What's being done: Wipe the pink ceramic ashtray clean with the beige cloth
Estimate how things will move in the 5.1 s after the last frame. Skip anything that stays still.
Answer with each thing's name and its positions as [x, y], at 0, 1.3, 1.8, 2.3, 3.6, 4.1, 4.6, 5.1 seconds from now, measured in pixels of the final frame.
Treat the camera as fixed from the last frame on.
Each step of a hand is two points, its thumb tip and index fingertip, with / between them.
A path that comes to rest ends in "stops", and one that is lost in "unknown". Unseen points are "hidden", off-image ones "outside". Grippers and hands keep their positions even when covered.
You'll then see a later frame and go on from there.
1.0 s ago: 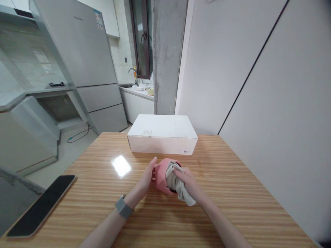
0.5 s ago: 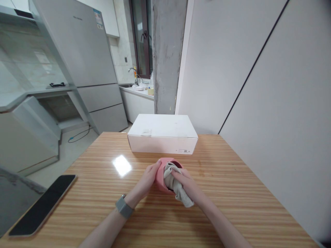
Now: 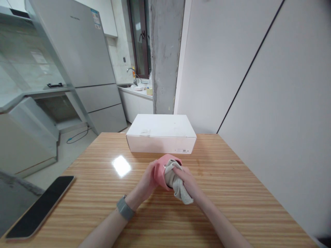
pink ceramic ashtray: [162, 172] [164, 173] [165, 167] [165, 167] [166, 174] [165, 169] [164, 165] [168, 173]
beige cloth: [177, 182] [179, 180] [179, 179] [180, 178] [181, 162] [181, 161] [181, 160] [183, 158]
left hand: [160, 160]/[170, 161] [160, 159]/[170, 162] [162, 161]/[170, 158] [171, 175]/[171, 158] [160, 164]/[165, 164] [160, 163]/[162, 162] [156, 158]/[164, 153] [159, 163]/[167, 161]

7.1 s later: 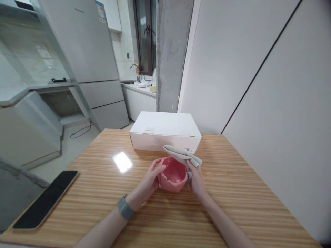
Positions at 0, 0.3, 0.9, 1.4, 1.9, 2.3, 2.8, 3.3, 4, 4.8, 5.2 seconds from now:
pink ceramic ashtray: [173, 174] [173, 174] [170, 169] [170, 168] [175, 173] [176, 178] [170, 165] [174, 168] [175, 169] [175, 167] [177, 174]
left hand: [165, 165]/[166, 160] [164, 163]/[169, 158] [162, 161]/[161, 156] [165, 164]/[163, 154] [165, 165]/[170, 159] [169, 171]/[172, 163] [165, 164]/[160, 159] [163, 160]/[173, 162] [166, 168]/[168, 158] [163, 162]/[165, 158] [167, 176]/[170, 158]

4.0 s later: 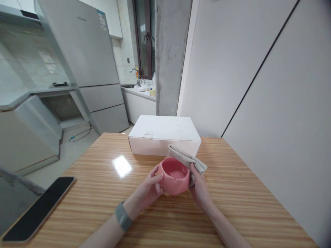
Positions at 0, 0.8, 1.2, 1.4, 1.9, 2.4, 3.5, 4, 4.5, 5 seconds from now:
left hand: [164, 174]/[167, 163] [162, 167]/[164, 163] [166, 183]/[169, 164] [168, 182]/[167, 160] [170, 181]/[162, 160] [173, 190]/[168, 162] [166, 175]/[160, 159] [170, 180]/[165, 159] [163, 171]/[168, 160] [165, 175]/[161, 159]

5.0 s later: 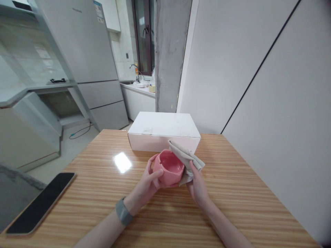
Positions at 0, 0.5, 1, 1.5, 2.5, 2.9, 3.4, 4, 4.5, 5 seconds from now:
left hand: [164, 170]/[160, 155] [168, 174]/[161, 155] [168, 177]/[165, 153] [171, 179]/[160, 154] [165, 174]/[164, 152] [167, 183]/[165, 155] [171, 179]/[155, 150] [163, 174]/[159, 151] [167, 176]/[157, 150] [157, 162]/[156, 150]

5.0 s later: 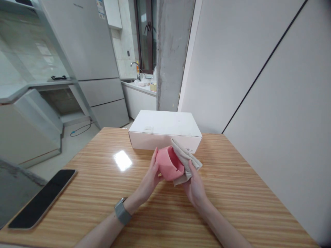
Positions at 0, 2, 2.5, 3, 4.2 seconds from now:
left hand: [159, 161]/[157, 148] [171, 182]/[163, 149] [175, 184]/[163, 152] [171, 178]/[157, 148] [174, 179]/[158, 149]

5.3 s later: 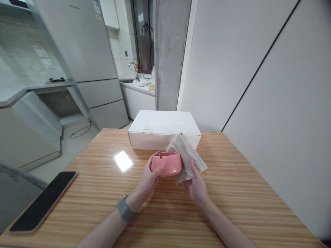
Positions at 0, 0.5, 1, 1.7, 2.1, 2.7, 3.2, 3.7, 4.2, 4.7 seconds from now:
left hand: [164, 165]/[160, 151] [157, 159]/[160, 151] [161, 166]/[160, 153] [161, 163]/[153, 153] [161, 163]/[158, 151] [154, 157]/[165, 154] [155, 157]/[160, 151] [161, 168]/[163, 152] [170, 176]/[161, 151] [166, 167]/[157, 151]

